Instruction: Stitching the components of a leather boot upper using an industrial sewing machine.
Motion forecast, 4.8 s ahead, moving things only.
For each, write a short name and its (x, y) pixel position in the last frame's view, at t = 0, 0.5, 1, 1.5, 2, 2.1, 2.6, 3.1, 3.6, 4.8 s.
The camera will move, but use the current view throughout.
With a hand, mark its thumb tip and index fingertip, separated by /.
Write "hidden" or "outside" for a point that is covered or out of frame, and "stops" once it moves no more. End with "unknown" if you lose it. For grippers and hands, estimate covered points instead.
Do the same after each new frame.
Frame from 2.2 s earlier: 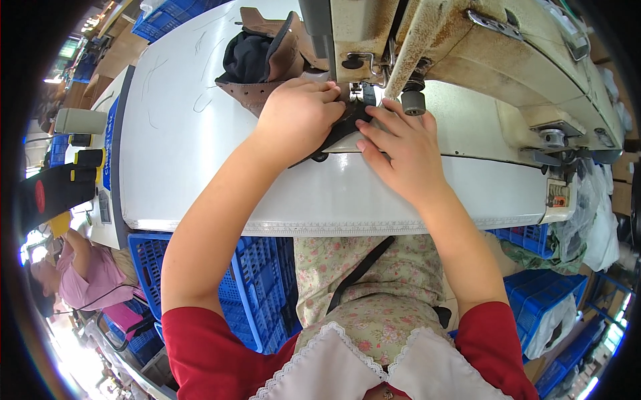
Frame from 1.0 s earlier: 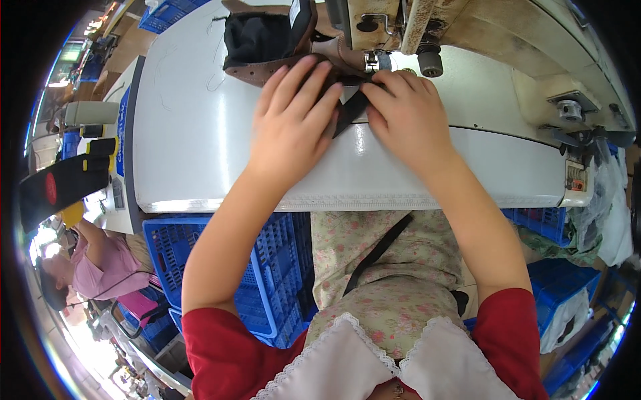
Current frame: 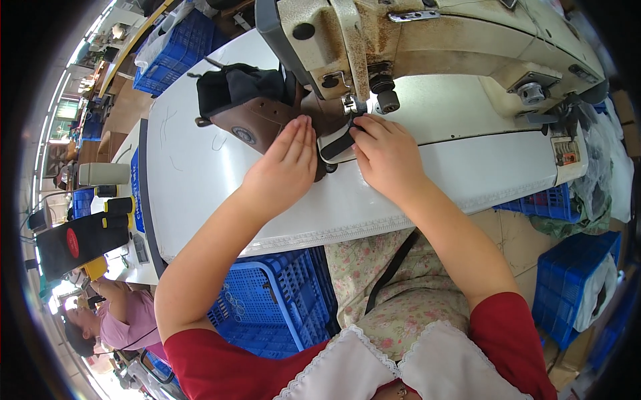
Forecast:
brown leather boot upper with black lining: (268, 108) (274, 124) (272, 130) (270, 129) (272, 131) (272, 131) (275, 130) (275, 132) (275, 129) (286, 133)
left hand: (296, 162)/(305, 131) (315, 172)/(318, 143) (323, 172)/(324, 144) (322, 172)/(324, 144) (324, 173)/(326, 145) (325, 175)/(327, 146) (323, 176)/(325, 147) (324, 173)/(321, 147) (326, 172)/(324, 144) (308, 171)/(315, 146)
right hand: (358, 146)/(357, 133) (363, 148)/(359, 128) (362, 150)/(355, 131) (360, 154)/(357, 135) (372, 147)/(367, 135) (374, 146)/(369, 136) (370, 153)/(364, 137) (364, 154)/(360, 141) (363, 155)/(359, 141) (357, 152)/(356, 142)

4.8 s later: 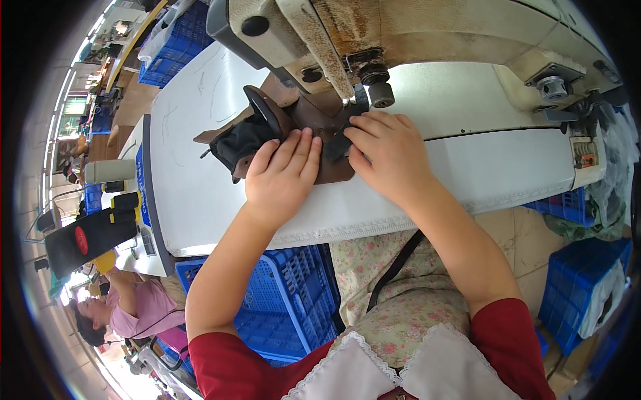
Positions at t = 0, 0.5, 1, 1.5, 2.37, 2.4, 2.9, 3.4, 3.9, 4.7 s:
brown leather boot upper with black lining: (280, 128) (279, 130) (277, 129) (280, 133) (291, 135) (290, 135) (290, 133) (317, 140) stops
left hand: (305, 167)/(313, 141) (314, 166)/(319, 140) (319, 163)/(321, 136) (328, 158)/(329, 131) (343, 161)/(337, 133) (343, 161)/(336, 133) (354, 158)/(346, 132) (371, 175)/(361, 150) (368, 172)/(355, 150) (364, 174)/(353, 149)
right hand: (357, 147)/(356, 136) (364, 142)/(358, 128) (367, 138)/(359, 119) (374, 137)/(358, 125) (379, 129)/(365, 118) (379, 129)/(365, 117) (395, 124)/(374, 112) (405, 138)/(383, 120) (395, 140)/(393, 128) (393, 143)/(391, 128)

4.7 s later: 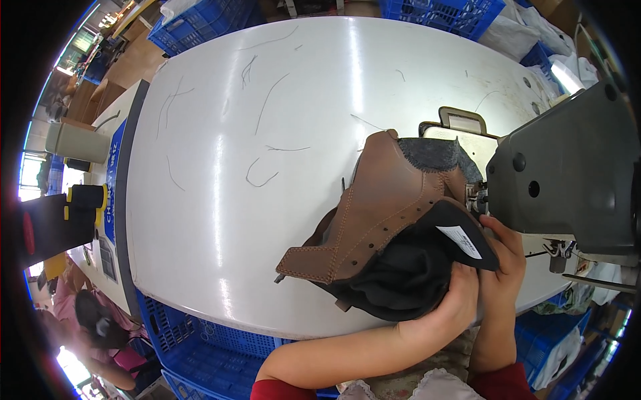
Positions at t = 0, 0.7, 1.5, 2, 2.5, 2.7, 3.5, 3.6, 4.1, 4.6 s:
brown leather boot upper with black lining: (391, 225) (386, 217) (405, 232) (395, 229) (393, 224) (388, 222) (422, 229) (422, 229) (419, 227) (406, 222)
left hand: (454, 285)/(451, 257) (454, 278)/(453, 249) (418, 264)/(439, 237) (427, 263)/(440, 237) (424, 265)/(433, 241) (426, 272)/(434, 245) (422, 265)/(460, 232) (417, 261)/(461, 229) (422, 246)/(458, 220) (419, 271)/(464, 237)
right hand: (476, 251)/(478, 235) (483, 244)/(475, 228) (475, 263)/(479, 241) (457, 272)/(458, 257) (452, 258)/(458, 235) (452, 257)/(457, 233) (459, 266)/(470, 258) (459, 269)/(469, 261) (475, 263)/(464, 238) (445, 266)/(427, 256)

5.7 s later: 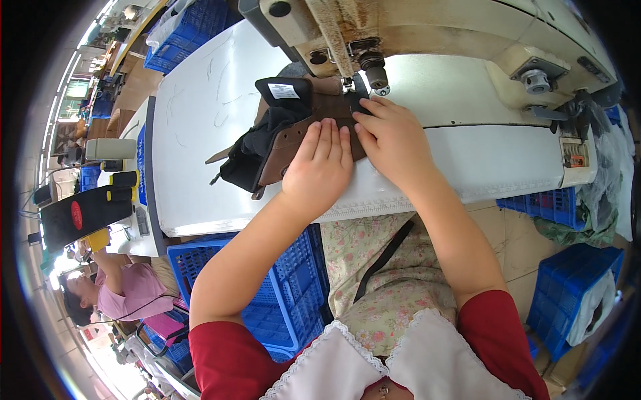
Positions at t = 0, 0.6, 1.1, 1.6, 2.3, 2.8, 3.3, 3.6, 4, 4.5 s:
brown leather boot upper with black lining: (290, 130) (291, 130) (291, 127) (294, 120) (295, 108) (288, 104) (288, 96) (280, 89) stops
left hand: (335, 159)/(340, 130) (337, 163)/(341, 134) (339, 162)/(344, 133) (349, 147)/(351, 120) (345, 133)/(349, 105) (343, 130)/(348, 116) (345, 124)/(350, 111) (338, 121)/(343, 105) (335, 120)/(343, 103) (326, 119)/(342, 106)
right hand: (360, 128)/(359, 116) (367, 128)/(365, 116) (366, 130)/(365, 116) (371, 120)/(372, 104) (382, 109)/(372, 98) (382, 101)/(375, 96) (381, 105)/(370, 93) (379, 103)/(365, 90) (392, 88)/(365, 82) (381, 93)/(365, 88)

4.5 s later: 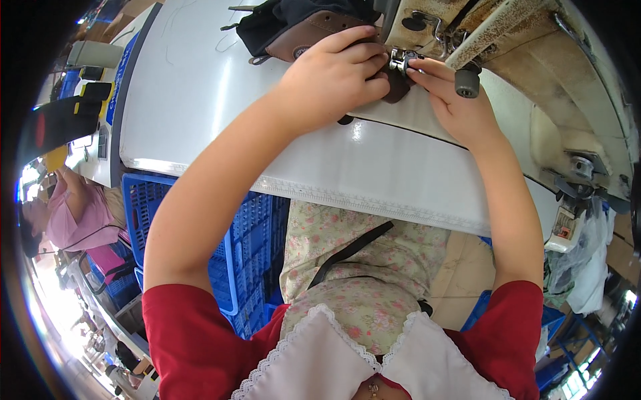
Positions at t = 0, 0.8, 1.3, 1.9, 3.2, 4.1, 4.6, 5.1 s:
brown leather boot upper with black lining: (316, 30) (320, 24) (320, 25) (319, 22) (334, 10) (338, 0) stops
left hand: (354, 86)/(378, 80) (346, 87)/(380, 78) (352, 86)/(371, 84) (346, 87)/(377, 81) (349, 63)/(370, 62) (348, 57)/(375, 57) stops

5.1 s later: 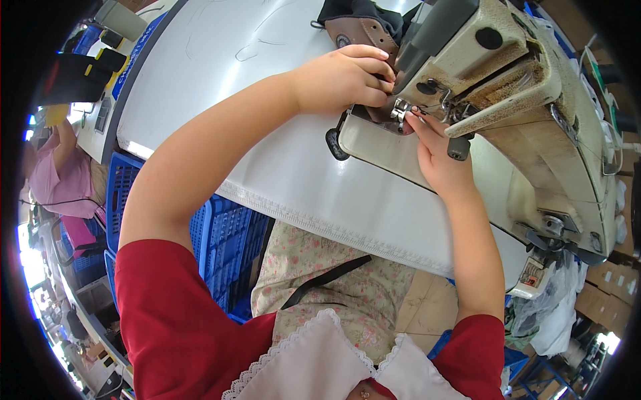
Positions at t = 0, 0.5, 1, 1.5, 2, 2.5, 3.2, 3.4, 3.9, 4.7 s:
brown leather boot upper with black lining: (366, 35) (365, 36) (363, 32) (361, 32) (344, 23) (333, 21) (327, 25) (335, 21) (355, 91) (314, 64)
gray sewing machine handwheel: hidden hidden hidden (610, 241) (610, 241) (599, 232) (600, 237) (605, 239) (607, 250) (607, 250)
small orange thread snips: hidden hidden hidden hidden hidden hidden hidden hidden (522, 268) (400, 199)
left hand: (359, 98)/(383, 102) (365, 105)/(378, 107) (366, 103)/(380, 107) (362, 107)/(377, 109) (356, 98)/(370, 104) (353, 95)/(371, 101) (347, 99)/(368, 103) (352, 95)/(374, 99) (353, 89)/(377, 95) (350, 130)/(364, 106)
right hand: (428, 140)/(412, 118) (412, 137)/(413, 135) (421, 143)/(404, 117) (418, 143)/(403, 119) (596, 270)/(601, 262) (590, 249)/(590, 245) (582, 251)/(579, 245) (597, 242)/(591, 240) (525, 274)/(528, 269) (369, 198)/(413, 140)

